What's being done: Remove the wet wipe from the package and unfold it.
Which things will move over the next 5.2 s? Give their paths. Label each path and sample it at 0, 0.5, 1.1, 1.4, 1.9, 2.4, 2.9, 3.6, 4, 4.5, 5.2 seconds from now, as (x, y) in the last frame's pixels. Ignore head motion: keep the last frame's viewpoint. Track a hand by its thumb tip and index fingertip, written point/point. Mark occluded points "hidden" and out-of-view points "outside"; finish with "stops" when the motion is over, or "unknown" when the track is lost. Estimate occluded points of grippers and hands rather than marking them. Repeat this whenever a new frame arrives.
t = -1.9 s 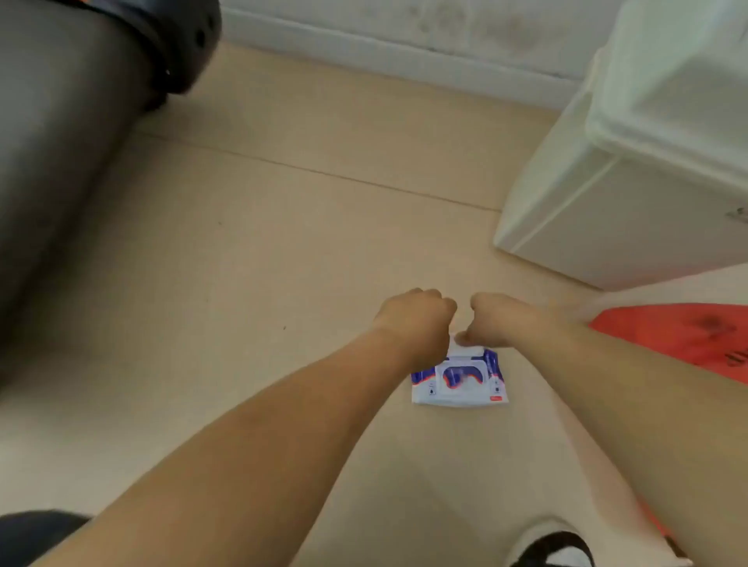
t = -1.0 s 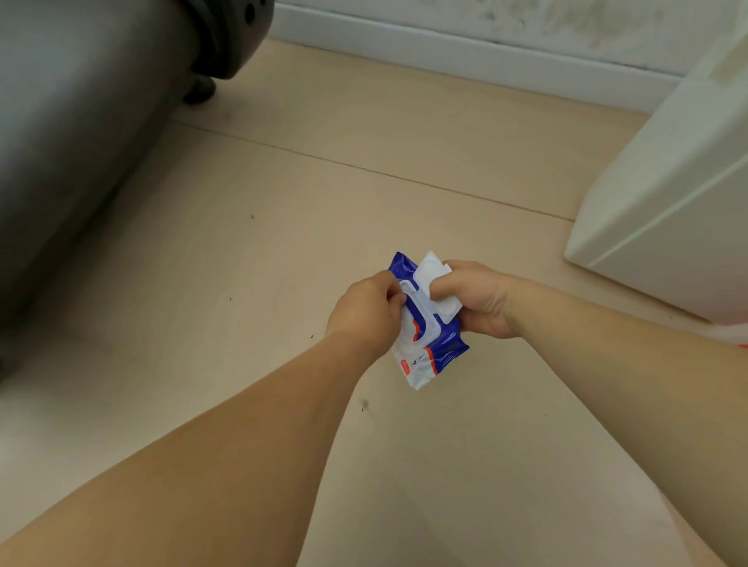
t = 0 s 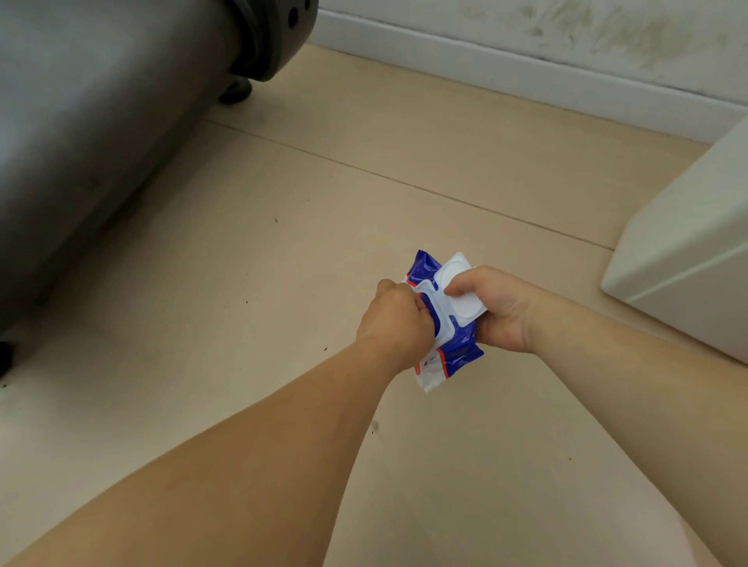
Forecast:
blue and white wet wipe package: (443, 320) (451, 314) (451, 312) (454, 307) (456, 323) (479, 321) (475, 313) (492, 339) stops
white wet wipe: hidden (428, 309) (429, 298) (428, 290) (423, 293) (416, 315) (433, 323) (435, 287) (446, 280) (441, 276) (430, 303)
left hand: (410, 307)/(411, 319) (403, 293)/(408, 298) (420, 287)/(430, 296) (414, 267)/(416, 291) (403, 258)/(385, 279) (415, 312)/(404, 300) (429, 321)/(424, 308) (447, 292)/(433, 292) (426, 291)/(414, 282) (423, 281)/(440, 268) (439, 283)/(428, 278)
right hand: (453, 301)/(431, 291) (468, 300)/(453, 283) (467, 296)/(450, 284) (463, 286)/(454, 277) (465, 293)/(461, 290) (507, 296)/(514, 268) (467, 350)/(471, 320) (440, 273)/(435, 282) (460, 264)/(453, 272) (453, 269)/(446, 277) (479, 272)/(474, 278)

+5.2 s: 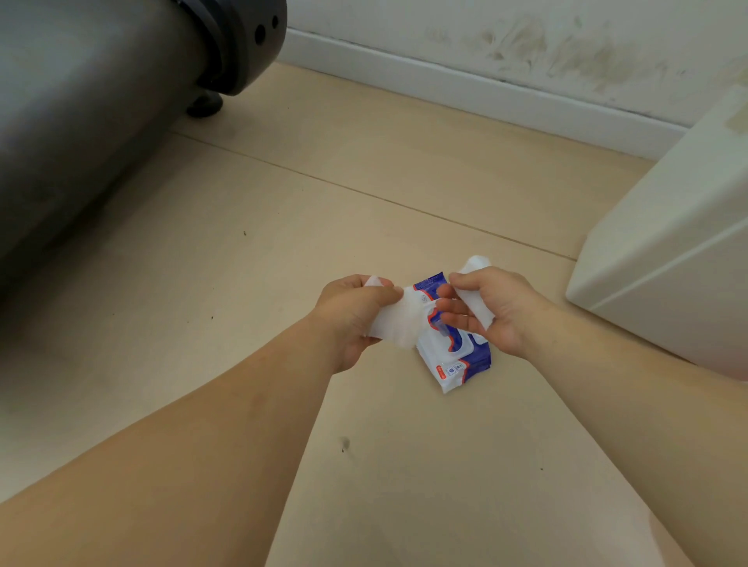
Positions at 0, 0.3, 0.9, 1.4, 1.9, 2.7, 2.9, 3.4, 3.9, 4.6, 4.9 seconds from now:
white wet wipe: (397, 316) (406, 315) (421, 305) (429, 313) (415, 291) (432, 299) (433, 294) (418, 287) (412, 290) (372, 222) (349, 204)
white wet wipe: hidden hidden hidden hidden hidden hidden hidden hidden (453, 284) (450, 238) (452, 217)
folded white wet wipe: (475, 290) (464, 299) (460, 331) (460, 335) stops
left hand: (406, 295)/(395, 290) (408, 296)/(412, 277) (421, 287)/(415, 275) (415, 294)/(405, 287) (418, 279)/(407, 275) (414, 268)/(406, 268) (417, 267)/(408, 265) (413, 271)/(414, 269) (403, 275)/(402, 270) (371, 200)/(385, 208) (332, 175)/(356, 194)
right hand: (446, 284)/(442, 290) (446, 303)/(446, 298) (463, 298)/(460, 299) (441, 287)/(441, 291) (426, 288)/(416, 279) (421, 259)/(407, 280) (412, 276)/(414, 283) (441, 292)/(451, 282) (470, 280)/(454, 273) (480, 229)/(462, 228) (466, 201)/(458, 206)

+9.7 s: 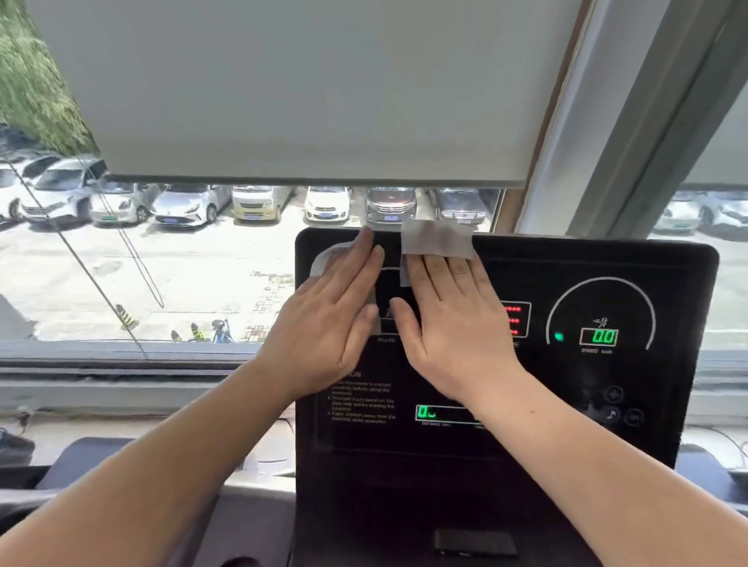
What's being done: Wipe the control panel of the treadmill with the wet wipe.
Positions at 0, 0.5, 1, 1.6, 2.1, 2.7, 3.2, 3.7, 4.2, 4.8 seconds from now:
white wet wipe: (342, 272) (344, 276) (344, 273) (333, 236) (364, 245) (402, 247) (415, 265) (510, 284) (582, 306) (635, 279)
white wet wipe: (436, 247) (426, 258) (436, 256) (487, 233) (451, 235) (491, 231) (510, 264) (634, 266) (675, 296) (720, 298)
left hand: (373, 307)/(374, 250) (361, 299)/(361, 262) (365, 314)/(362, 261) (364, 282)/(348, 223) (378, 267)/(357, 222) (423, 280)/(404, 219) (449, 319)/(428, 255) (534, 334)/(524, 269) (599, 358)/(602, 294) (653, 324)/(657, 257)
right hand: (400, 297)/(418, 247) (397, 308)/(411, 257) (415, 311)/(420, 257) (446, 293)/(469, 234) (421, 277)/(437, 231) (441, 284)/(460, 234) (471, 336)/(486, 272) (590, 331)/(613, 267) (646, 355)/(654, 295) (718, 315)/(706, 275)

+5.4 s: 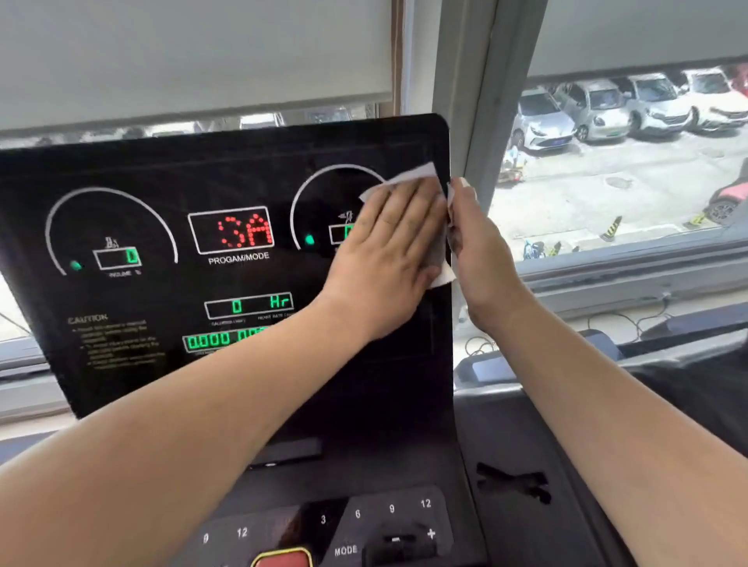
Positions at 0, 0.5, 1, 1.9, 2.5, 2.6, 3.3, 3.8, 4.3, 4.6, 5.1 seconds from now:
white wet wipe: (415, 210) (425, 263) (426, 319) (421, 390) (389, 340) (371, 363) (174, 413) (49, 335) (112, 380) (79, 296) (106, 415)
white wet wipe: (462, 193) (459, 312) (456, 365) (461, 390) (449, 315) (438, 337) (263, 396) (136, 327) (178, 363) (197, 282) (152, 408)
left hand: (433, 258)/(430, 189) (442, 311)/(447, 250) (430, 352)/(444, 304) (408, 414)/(438, 375) (390, 389)/(399, 340) (376, 408)/(385, 359) (208, 445)/(170, 398) (100, 370)/(61, 318) (140, 424)/(115, 366) (110, 331)/(74, 271) (126, 475)/(124, 413)
right hand: (457, 186)/(415, 195) (451, 308)/(424, 306) (444, 373)/(439, 385) (460, 400)/(435, 396) (430, 353)/(442, 313) (408, 378)/(427, 329) (247, 469)/(246, 407) (119, 400)/(130, 339) (156, 435)/(164, 377) (172, 338)/(194, 281) (124, 484)/(147, 425)

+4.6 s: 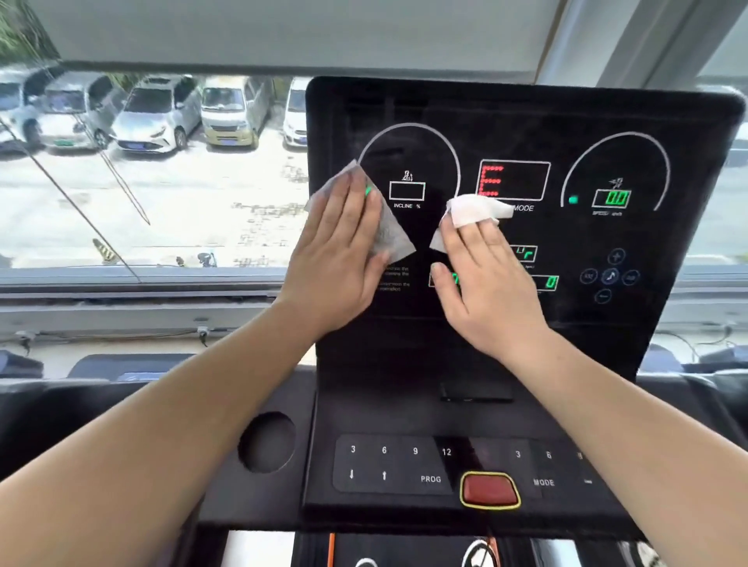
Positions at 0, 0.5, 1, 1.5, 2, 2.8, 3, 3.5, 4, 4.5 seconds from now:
white wet wipe: (362, 214) (337, 326) (357, 372) (355, 367) (344, 360) (488, 341) (525, 337) (593, 359) (543, 389) (424, 393)
white wet wipe: (470, 217) (379, 326) (417, 362) (405, 366) (416, 366) (567, 366) (602, 367) (646, 352) (591, 380) (471, 383)
left hand: (379, 249)/(364, 191) (355, 378)/(350, 327) (368, 410)/(369, 356) (372, 413)/(360, 355) (366, 400)/(349, 343) (473, 372)/(508, 341) (516, 380)/(549, 348) (613, 413)/(615, 365) (567, 422)/(559, 380) (442, 432)/(430, 387)
right hand: (439, 264)/(455, 217) (361, 385)/(369, 340) (405, 414)/(413, 369) (399, 417)/(405, 373) (402, 422)/(410, 374) (536, 397)/(546, 362) (564, 398)/(580, 361) (624, 401)/(622, 359) (582, 434)/(567, 386) (457, 432)/(442, 388)

